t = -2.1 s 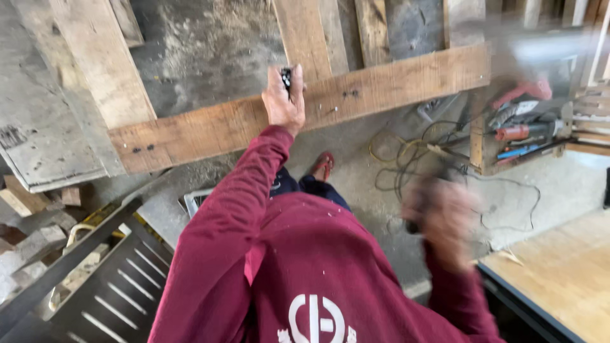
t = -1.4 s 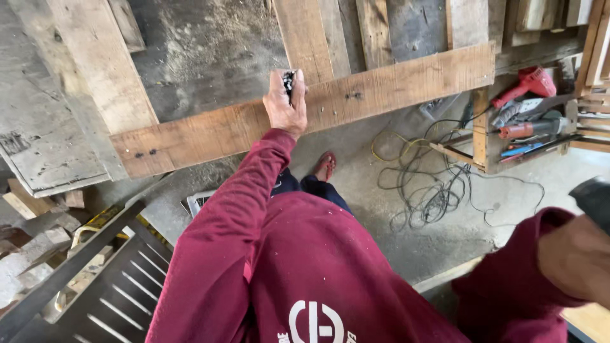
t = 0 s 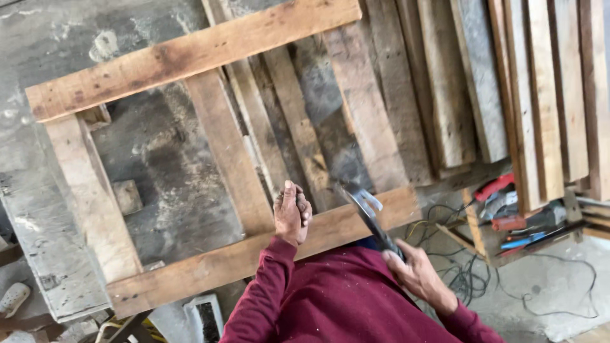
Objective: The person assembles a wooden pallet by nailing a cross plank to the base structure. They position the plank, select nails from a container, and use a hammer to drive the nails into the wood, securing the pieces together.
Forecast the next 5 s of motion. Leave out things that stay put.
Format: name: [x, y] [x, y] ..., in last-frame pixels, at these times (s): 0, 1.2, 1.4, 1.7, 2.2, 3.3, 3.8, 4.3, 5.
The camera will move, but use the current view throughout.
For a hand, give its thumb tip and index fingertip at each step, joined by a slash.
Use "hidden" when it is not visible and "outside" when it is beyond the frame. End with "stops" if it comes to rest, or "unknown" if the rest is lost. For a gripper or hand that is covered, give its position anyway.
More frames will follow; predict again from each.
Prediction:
claw hammer with black grip: [372, 225] [352, 89] [352, 89] [352, 89] [352, 89] [352, 89] [343, 92] [352, 130] [392, 124]
bunch of dark nails: [299, 200] [324, 16] [327, 20] [330, 16] [325, 21] [329, 18] [303, 52] [273, 98] [310, 53]
reddish wooden plank with a dark knot: [195, 54] [227, 44] [227, 49] [227, 52] [226, 53] [213, 73] [201, 65] stops
left hand: [288, 180]/[298, 188] [346, 32]/outside [346, 33]/outside [349, 29]/outside [344, 37]/outside [345, 31]/outside [291, 30]/[307, 35] [271, 86]/[276, 80] [304, 35]/[312, 39]
right hand: [384, 251]/[386, 253] [364, 20]/[365, 32] [350, 51]/[352, 63] [349, 53]/[345, 64] [359, 17]/outside [358, 10]/[358, 4] [350, 45]/[347, 35] [353, 103]/[349, 100] [382, 122]/[383, 127]

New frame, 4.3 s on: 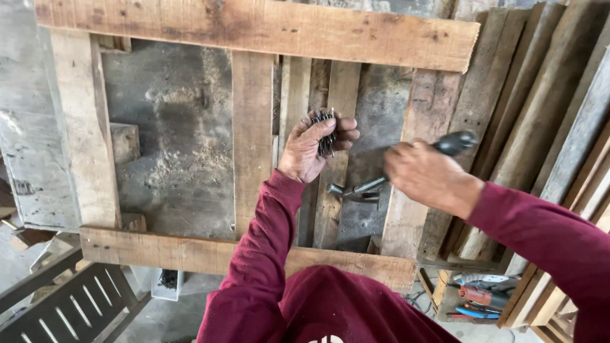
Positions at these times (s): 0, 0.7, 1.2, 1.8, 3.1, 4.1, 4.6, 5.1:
claw hammer with black grip: [386, 178] [429, 188] [387, 188] [459, 136] [491, 104] [538, 161] [577, 179] [458, 118]
bunch of dark nails: [325, 133] [392, 106] [460, 17] [441, 27] [414, 0] [406, 1] outside [390, 20]
left hand: [329, 122]/[337, 113] [395, 84]/[401, 89] [480, 22]/[474, 15] [463, 21]/[458, 20] outside outside outside [398, 5]/[400, 9]
right hand: [406, 170]/[403, 163] [423, 200]/[421, 203] [412, 195]/[409, 199] [471, 152]/[464, 148] [511, 115]/[499, 121] [509, 112]/[496, 120] [503, 126]/[494, 128] [464, 139]/[456, 146]

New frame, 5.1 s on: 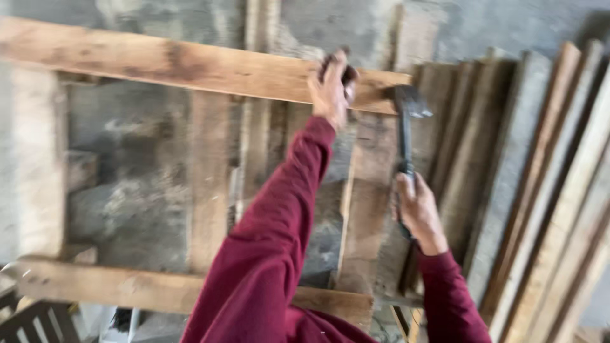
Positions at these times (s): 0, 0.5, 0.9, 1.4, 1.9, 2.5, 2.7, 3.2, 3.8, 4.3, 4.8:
claw hammer with black grip: [406, 157] [273, 140] [221, 137] [132, 113] [130, 102] [122, 97] [88, 85] [25, 26] [96, 126] [70, 115] [85, 118]
bunch of dark nails: [335, 71] [198, 172] [77, 159] [9, 122] outside outside outside outside [22, 46] [26, 50] [17, 32]
left hand: [340, 60]/[344, 63] [189, 157]/[196, 149] [70, 141]/[77, 140] [1, 106]/[7, 107] outside [1, 19]/outside [4, 20]/[0, 17] outside [19, 30]/[36, 46] [28, 41]/[38, 44] [22, 31]/[35, 17]
right hand: [405, 177]/[400, 183] [271, 170]/[274, 173] [208, 163]/[223, 171] [120, 136]/[137, 142] [118, 137]/[131, 139] [109, 124]/[126, 130] [70, 118]/[98, 125] [12, 84]/[36, 85] [81, 148]/[91, 167] [64, 121]/[68, 141] [81, 133]/[80, 151]

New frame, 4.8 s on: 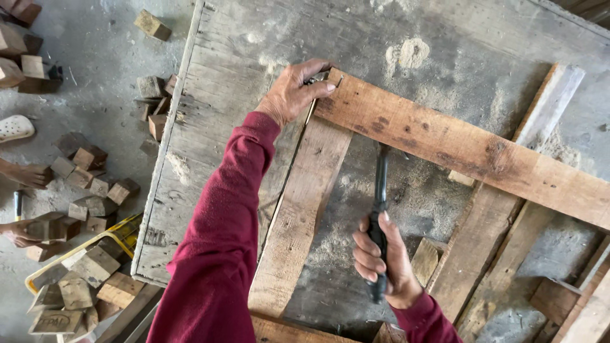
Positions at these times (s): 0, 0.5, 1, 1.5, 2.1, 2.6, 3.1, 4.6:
claw hammer with black grip: [380, 200] [371, 199] [376, 233] [411, 187] [397, 171] [383, 85] [383, 82] [378, 235]
bunch of dark nails: [315, 79] [313, 75] [310, 82] [309, 77] [309, 119] [308, 122] [307, 123] [303, 70]
left hand: [333, 86]/[335, 65] [335, 74]/[339, 72] [333, 80]/[337, 78] [332, 80]/[337, 77] [323, 108]/[312, 99] [317, 105]/[309, 93] [318, 106]/[309, 96] [317, 55]/[313, 61]
right hand: [384, 221]/[365, 233] [377, 214]/[359, 228] [379, 265]/[376, 280] [397, 228]/[393, 226] [396, 212]/[392, 217] [402, 110]/[421, 114] [404, 98]/[422, 108] [372, 261]/[368, 269]

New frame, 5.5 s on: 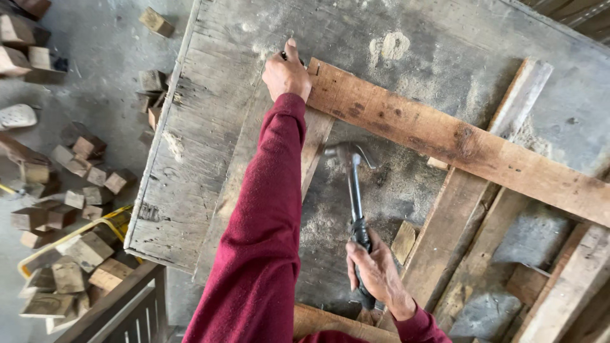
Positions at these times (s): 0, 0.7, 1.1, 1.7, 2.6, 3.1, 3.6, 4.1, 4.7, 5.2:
claw hammer with black grip: [357, 212] [423, 134] [526, 192] [404, 140] [414, 180] [450, 232] [468, 211] [464, 214] [481, 207] [450, 208]
bunch of dark nails: [285, 57] [284, 58] [281, 58] [275, 57] [266, 57] [369, 222] [423, 290] [448, 265] [512, 200] [472, 122]
left hand: [290, 38]/[289, 60] [285, 47]/[295, 65] [282, 47]/[287, 61] [275, 43]/[285, 58] [273, 44]/[268, 46] [368, 197]/[375, 201] [427, 279]/[433, 279] [453, 251]/[456, 255] [520, 199]/[520, 199] [486, 123]/[477, 127]
right hand: [354, 243]/[352, 241] [378, 170]/[381, 134] [476, 211]/[430, 174] [373, 164]/[370, 160] [402, 201]/[396, 200] [442, 268]/[444, 260] [468, 238]/[490, 232] [467, 246]/[479, 238] [489, 238]/[502, 226] [474, 241]/[471, 222]

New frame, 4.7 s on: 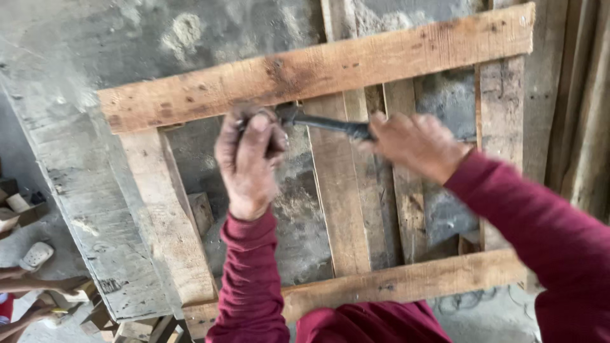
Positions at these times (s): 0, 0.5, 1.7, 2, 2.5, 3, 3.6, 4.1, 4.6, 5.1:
claw hammer with black grip: [334, 126] [308, 145] [379, 135] [379, 140] [377, 115] [467, 87] [394, 156] [499, 110] [480, 117] [598, 152]
bunch of dark nails: [250, 129] [246, 60] [274, 32] [302, 55] [314, 60] [290, 48] [283, 38] [285, 36] [275, 40] [270, 42]
left hand: [254, 124]/[263, 121] [257, 53]/[261, 60] [296, 24]/[293, 36] [320, 46]/[317, 44] [326, 58]/[322, 52] [302, 34]/[304, 28] [292, 28]/[291, 21] [297, 16]/[294, 26] [283, 22]/[282, 30] [275, 25]/[275, 38]
right hand: [357, 151]/[365, 131] [351, 160]/[337, 145] [373, 172]/[374, 165] [372, 175]/[375, 171] [382, 149]/[383, 153] [459, 145]/[432, 127] [403, 190]/[412, 185] [509, 139]/[536, 129] [487, 153]/[513, 150] [552, 177]/[476, 157]

